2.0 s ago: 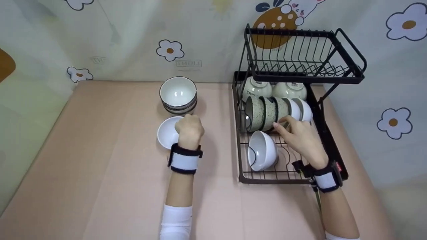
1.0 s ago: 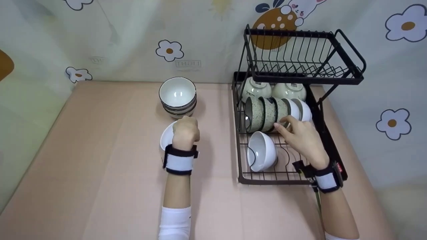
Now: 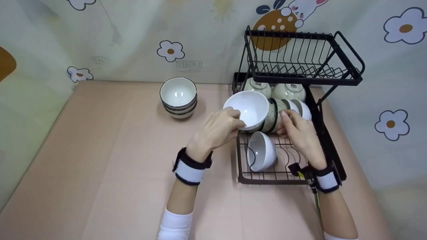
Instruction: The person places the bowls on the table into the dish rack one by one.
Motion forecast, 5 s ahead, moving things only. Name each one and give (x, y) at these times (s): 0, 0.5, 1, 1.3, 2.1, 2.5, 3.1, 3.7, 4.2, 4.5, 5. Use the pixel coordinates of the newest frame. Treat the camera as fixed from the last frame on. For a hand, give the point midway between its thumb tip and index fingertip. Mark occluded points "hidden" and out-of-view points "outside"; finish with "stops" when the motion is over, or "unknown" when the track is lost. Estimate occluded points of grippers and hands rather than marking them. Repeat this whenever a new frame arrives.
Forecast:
plain white bowl: (247, 110) (269, 114) (275, 112) (279, 114) (291, 126) (288, 137) (280, 149) stops
left hand: (237, 132) (254, 134) (254, 126) (245, 136) (238, 154) (238, 154) (237, 155) (238, 154) (238, 154) (238, 153) (228, 141)
right hand: (278, 114) (284, 106) (288, 106) (293, 106) (297, 114) (288, 122) (273, 135) (271, 137) (273, 136) (280, 125) (283, 120)

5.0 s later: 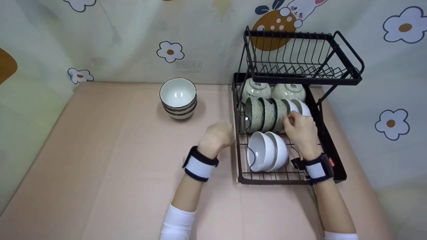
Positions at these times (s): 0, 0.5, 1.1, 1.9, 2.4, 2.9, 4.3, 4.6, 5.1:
dark-rimmed patterned white bowl: (178, 94) (178, 94) (178, 94) (177, 94) (198, 90) (241, 103) (277, 118) (284, 118) (301, 121)
left hand: (228, 141) (192, 104) (183, 111) (179, 106) (197, 108) (231, 121) (263, 132) (252, 126) (239, 152)
right hand: (283, 120) (282, 119) (282, 119) (282, 119) (283, 118) (282, 114) (290, 106) (299, 105) (311, 106)

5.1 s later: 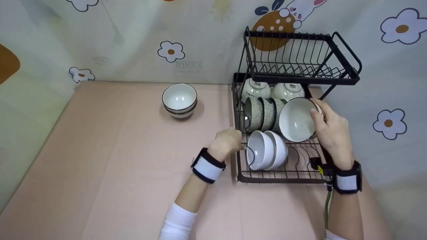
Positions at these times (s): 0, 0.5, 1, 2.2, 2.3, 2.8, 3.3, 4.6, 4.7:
dark-rimmed patterned white bowl: (300, 120) (299, 140) (289, 147) (289, 150) stops
left hand: (239, 150) (239, 149) (239, 149) (239, 149) (239, 149) (237, 142) (203, 101) (186, 110) (187, 108)
right hand: (310, 105) (295, 123) (280, 131) (285, 131) (288, 130) (295, 127) stops

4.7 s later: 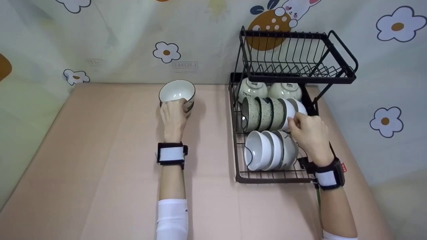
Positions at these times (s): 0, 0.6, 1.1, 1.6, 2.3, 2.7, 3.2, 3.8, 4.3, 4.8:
dark-rimmed patterned white bowl: (177, 95) (206, 87) (252, 107) (273, 116) (277, 116) (282, 117) (304, 117) (313, 127) (301, 141) (296, 146)
left hand: (183, 109) (206, 108) (242, 126) (261, 136) (266, 137) (268, 132) (240, 139) (237, 146) stops
right hand: (291, 126) (287, 118) (285, 110) (286, 109) (289, 111) (295, 108) (319, 105) (320, 110) (293, 124) (286, 127)

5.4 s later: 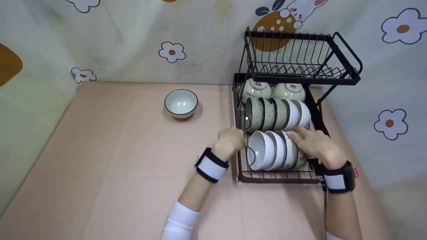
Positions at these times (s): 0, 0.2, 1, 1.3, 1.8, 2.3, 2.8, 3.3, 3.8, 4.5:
dark-rimmed pale blue bowl: (181, 103) (181, 103) (181, 103) (181, 103) (181, 103) (181, 102) (192, 100) (242, 108) (271, 123) (277, 126)
left hand: (239, 145) (240, 144) (237, 142) (216, 113) (190, 112) (188, 112) (195, 111) (234, 126) (260, 142) (270, 148)
right hand: (286, 130) (287, 130) (299, 124) (299, 122) (298, 122) (299, 123) (299, 122) (287, 119) (282, 119) (288, 116)

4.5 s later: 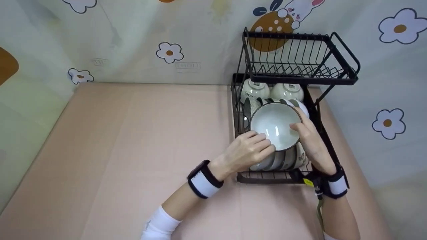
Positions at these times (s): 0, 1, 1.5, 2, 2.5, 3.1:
dark-rimmed pale blue bowl: (275, 127) (323, 121) (328, 130) (319, 140) (309, 147) hidden
left hand: (268, 149) (241, 147) (240, 149) stops
right hand: (286, 116) (341, 109) (338, 116) (315, 126) (300, 131) unknown

